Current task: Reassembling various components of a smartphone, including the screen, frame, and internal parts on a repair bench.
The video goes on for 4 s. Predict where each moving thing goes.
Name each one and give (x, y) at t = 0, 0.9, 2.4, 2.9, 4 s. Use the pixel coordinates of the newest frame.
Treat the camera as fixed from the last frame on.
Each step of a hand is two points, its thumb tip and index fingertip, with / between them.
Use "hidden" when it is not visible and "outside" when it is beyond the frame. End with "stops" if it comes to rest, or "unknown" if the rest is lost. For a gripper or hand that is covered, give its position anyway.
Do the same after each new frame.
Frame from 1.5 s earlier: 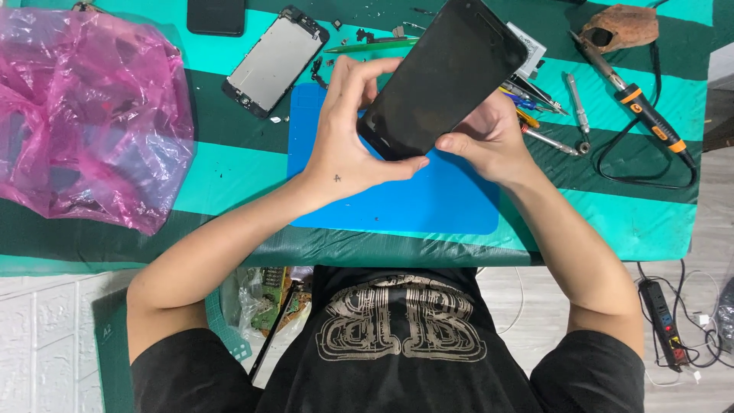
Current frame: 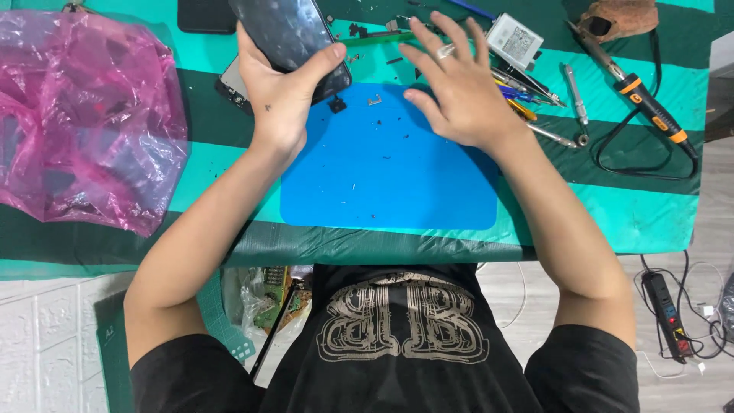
black smartphone: (292, 37) (370, 64) (384, 105) (383, 105) (378, 127)
green plastic pry tool: (384, 38) (431, 68) (470, 145) (497, 109) (502, 108)
left hand: (339, 48)/(273, 0) (395, 112)/(364, 47) (410, 127)/(400, 104) (408, 141)/(394, 132) (411, 174)/(421, 107)
right hand: (407, 90)/(403, 46) (435, 75)/(434, 65) (421, 105)/(426, 110) (430, 109)/(440, 105) (426, 129)/(432, 118)

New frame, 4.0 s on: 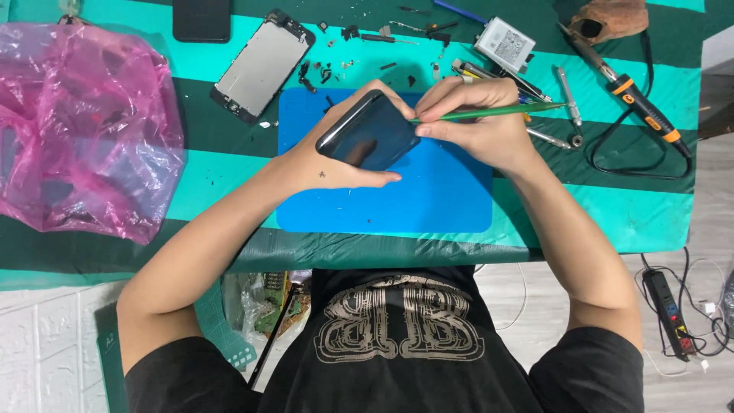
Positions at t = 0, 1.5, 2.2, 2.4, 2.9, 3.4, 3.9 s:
black smartphone: (369, 132) (421, 133) (368, 116) (362, 112) stops
green plastic pry tool: (487, 112) (444, 70) (433, 92) stops
metal tweezers: (529, 88) hidden hidden hidden (529, 15) (444, 82) (440, 85)
left hand: (402, 178)/(410, 112) (379, 144)/(382, 128) (346, 86)/(343, 87) (314, 69)/(306, 64) (284, 68)/(258, 49) (277, 77)/(252, 56) (269, 68)/(259, 57)
right hand: (417, 134)/(422, 122) (459, 96)/(461, 73) (520, 63)/(523, 42) (490, 73)/(495, 64) (539, 24)/(533, 23) (457, 81)/(455, 72) (456, 79)/(450, 58)

